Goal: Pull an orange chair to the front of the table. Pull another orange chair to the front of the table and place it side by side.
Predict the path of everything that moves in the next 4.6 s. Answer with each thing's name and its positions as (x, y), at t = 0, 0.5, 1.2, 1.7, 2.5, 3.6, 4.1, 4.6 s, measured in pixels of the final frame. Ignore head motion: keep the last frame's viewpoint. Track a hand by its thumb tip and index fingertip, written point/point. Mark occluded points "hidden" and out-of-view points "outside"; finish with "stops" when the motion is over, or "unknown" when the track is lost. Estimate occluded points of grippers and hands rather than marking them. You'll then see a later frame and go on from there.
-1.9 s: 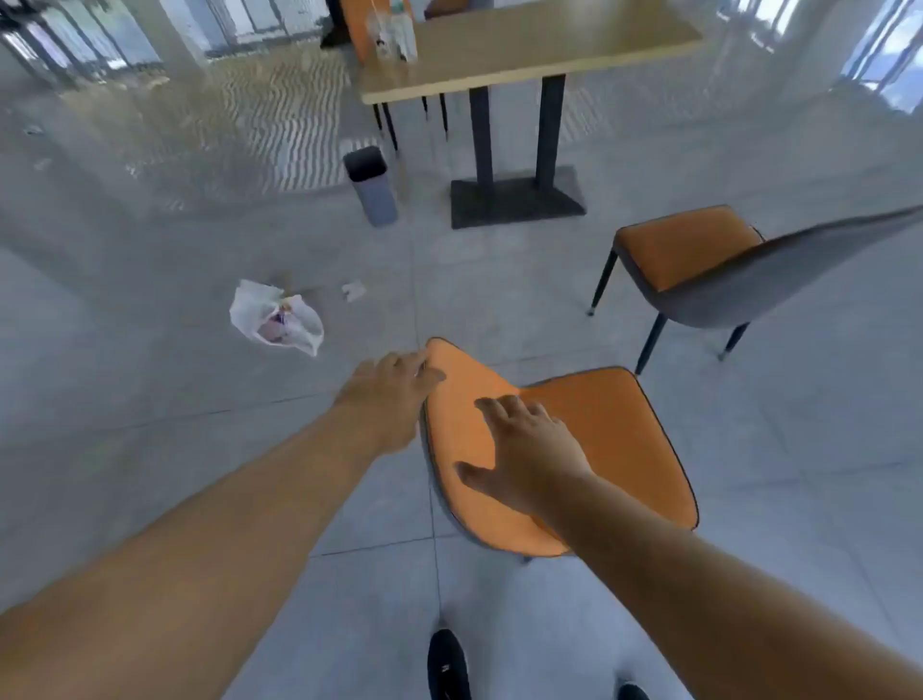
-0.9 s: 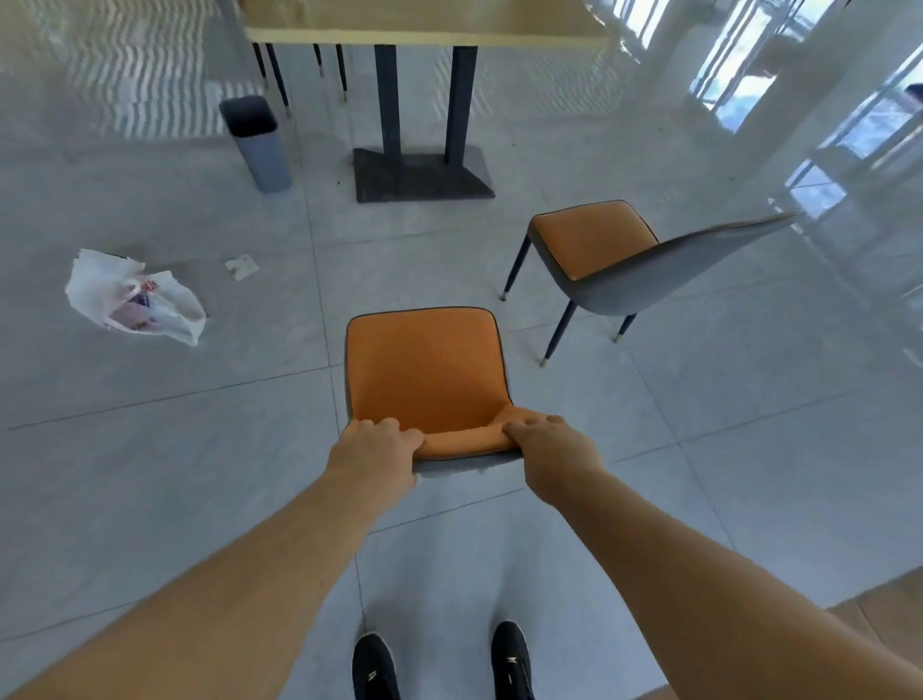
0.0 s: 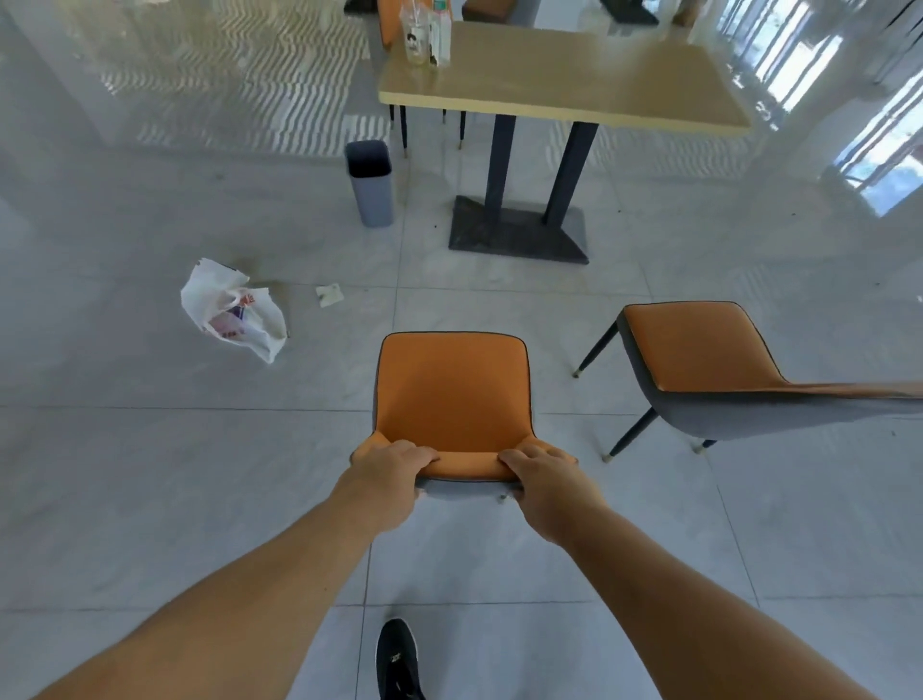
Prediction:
orange chair with grey back: (454, 407) (460, 295) (468, 187) (471, 157) (511, 197) stops
orange chair with grey back: (721, 375) (721, 375) (721, 375) (721, 375) (879, 268) outside outside (838, 274)
left hand: (424, 480)/(438, 447) (428, 328)/(439, 308) (452, 185)/(461, 172) (456, 149)/(459, 143) outside outside outside/(896, 385) (838, 344)/(807, 322)
right hand: (508, 481)/(497, 459) (497, 330)/(489, 319) (508, 185)/(500, 179) (504, 149)/(504, 140) outside outside outside (884, 341)/(856, 327)

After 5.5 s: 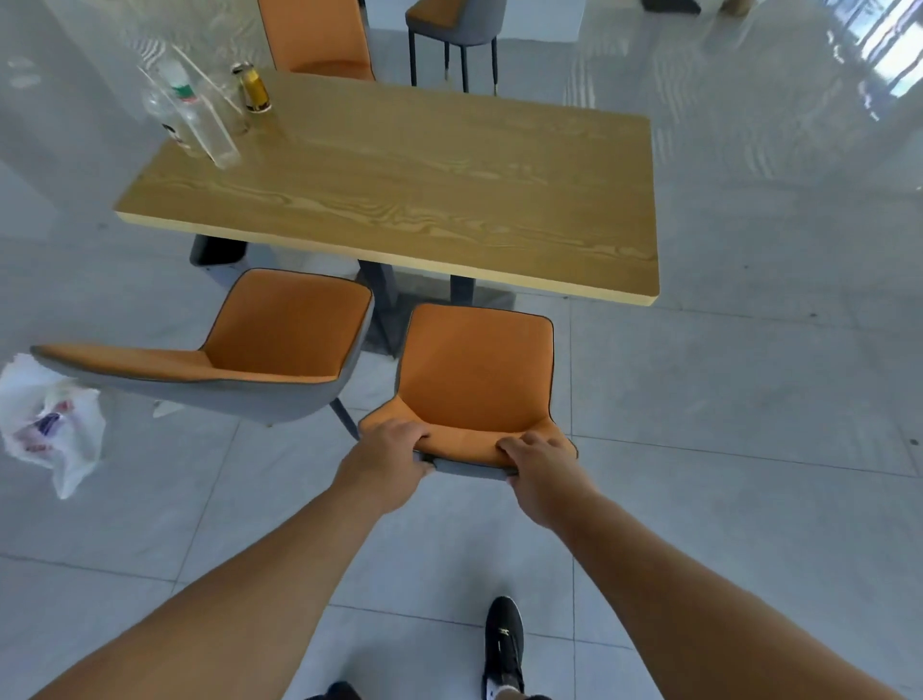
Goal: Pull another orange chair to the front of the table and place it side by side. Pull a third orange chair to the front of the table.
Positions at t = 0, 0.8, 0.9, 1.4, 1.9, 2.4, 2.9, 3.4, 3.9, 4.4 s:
orange chair with grey back: (260, 354) (230, 336) (229, 336) (239, 344) (308, 318) stops
orange chair with grey back: (473, 387) (458, 377) (458, 377) (420, 383) (452, 352) stops
left hand: (433, 460)/(428, 426) (179, 394)/(199, 375) (171, 398)/(189, 381) (224, 403)/(231, 383) (577, 49)/outside outside outside outside outside outside
right hand: (511, 470)/(499, 445) (391, 431)/(387, 421) (388, 429)/(384, 421) (296, 418)/(313, 410) (654, 101)/(737, 28) outside outside outside outside outside

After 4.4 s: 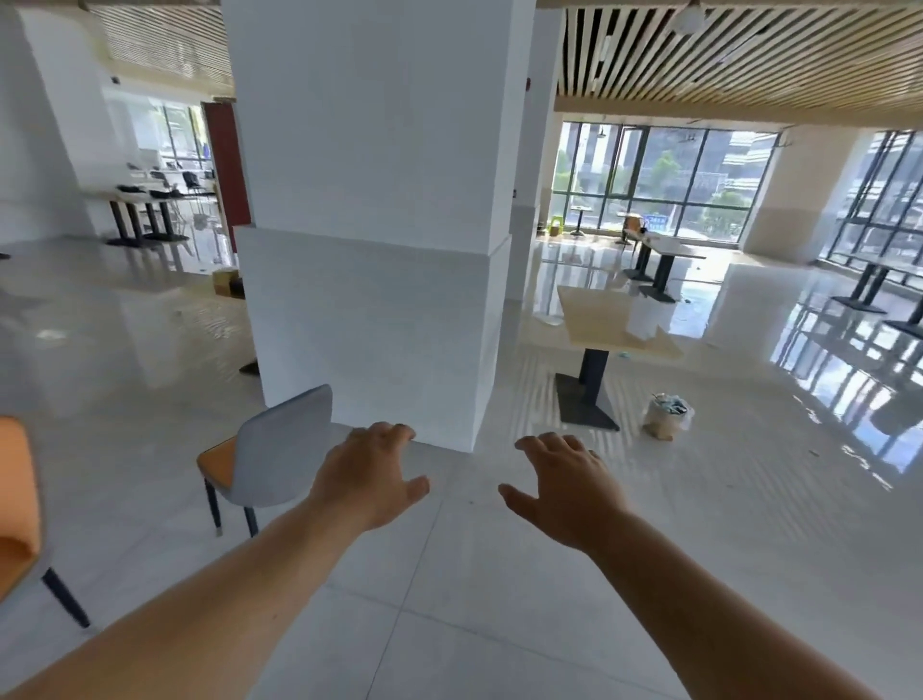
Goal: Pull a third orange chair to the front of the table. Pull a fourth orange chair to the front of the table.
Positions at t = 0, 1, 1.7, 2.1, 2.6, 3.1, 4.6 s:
orange chair with grey back: (270, 455) (270, 455) (268, 451) (257, 464) (196, 580) outside outside
left hand: (430, 473)/(407, 430) (314, 364)/(293, 360) (287, 418)/(270, 412) (279, 425)/(275, 425) (266, 486)/(260, 489) (215, 584)/(203, 598) (34, 520)/outside
right hand: (498, 482)/(518, 439) (345, 345)/(345, 335) (315, 401)/(300, 396) (308, 406)/(294, 406) (266, 459)/(252, 468) (165, 549)/(160, 576) (22, 507)/outside

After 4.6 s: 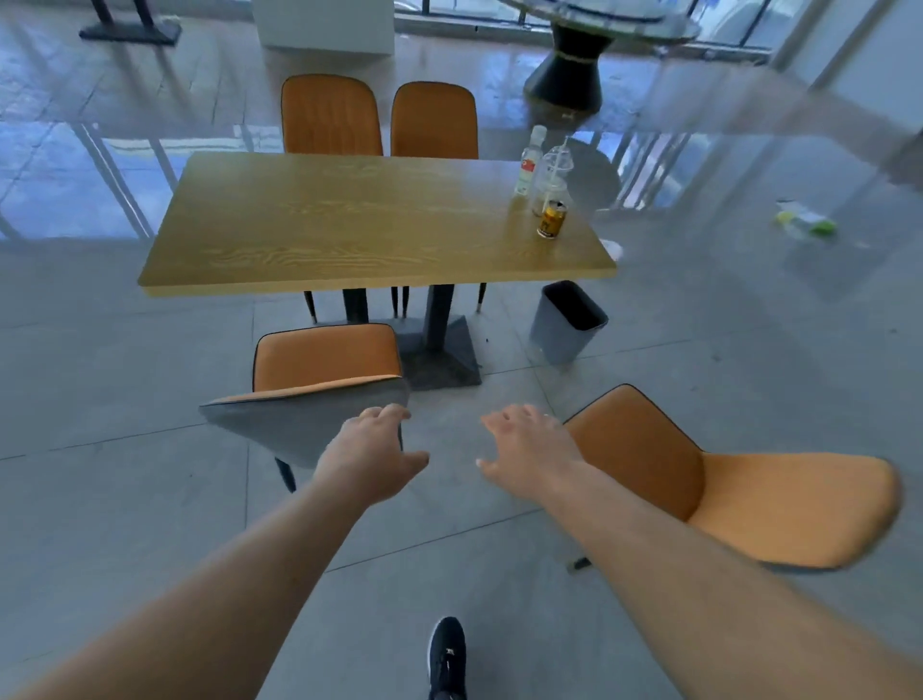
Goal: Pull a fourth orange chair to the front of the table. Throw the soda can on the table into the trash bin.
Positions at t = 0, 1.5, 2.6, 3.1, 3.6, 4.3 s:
orange chair with grey back: (320, 393) (320, 393) (330, 380) (336, 376) (404, 367) (404, 367)
orange chair with grey back: (707, 483) (589, 403) (507, 352) (489, 357) (515, 370) (515, 370)
left hand: (428, 451)/(405, 411) (645, 445)/(650, 422) (376, 385)/(376, 383) (398, 390)/(396, 386) (668, 119)/(632, 83) (904, 64)/(882, 37)
right hand: (477, 454)/(488, 417) (693, 433)/(667, 430) (522, 368)/(512, 370) (481, 385)/(480, 382) (695, 132)/(720, 105) outside

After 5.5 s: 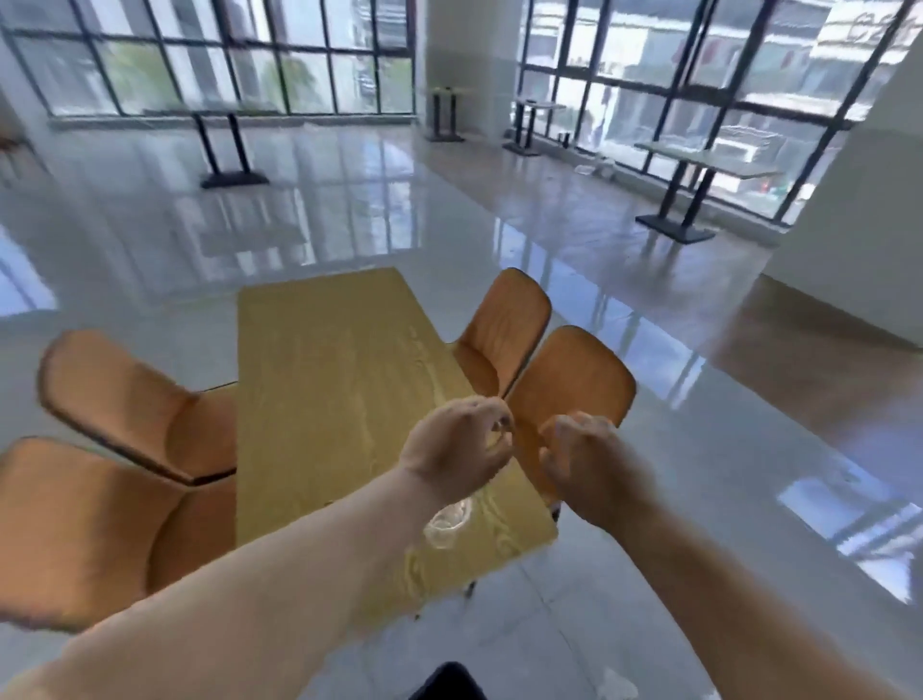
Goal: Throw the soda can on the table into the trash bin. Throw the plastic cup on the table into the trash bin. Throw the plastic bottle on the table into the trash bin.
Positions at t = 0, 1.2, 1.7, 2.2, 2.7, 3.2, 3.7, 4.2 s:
gold soda can: hidden (335, 522) (420, 677) (403, 699) outside stops
clear flat-lid plastic cup with straw: (448, 520) (448, 520) (448, 520) (448, 520) (410, 536) (402, 681) hidden hidden
clear plastic cup with black logo and straw: (446, 506) (446, 506) (446, 506) (446, 506) (446, 506) (446, 506) (438, 506) (416, 677)
left hand: (508, 435)/(507, 426) (335, 575)/(298, 547) (335, 575)/(297, 547) (332, 576)/(294, 545) (331, 578)/(295, 549) (332, 574)/(296, 547) (331, 578)/(295, 550) (357, 558)/(328, 531)
right hand: (547, 453)/(546, 439) (310, 547)/(332, 517) (386, 693)/(402, 640) (342, 543)/(346, 512) (352, 568)/(344, 532) (379, 666)/(394, 636) (415, 532)/(444, 499) outside/(441, 640)

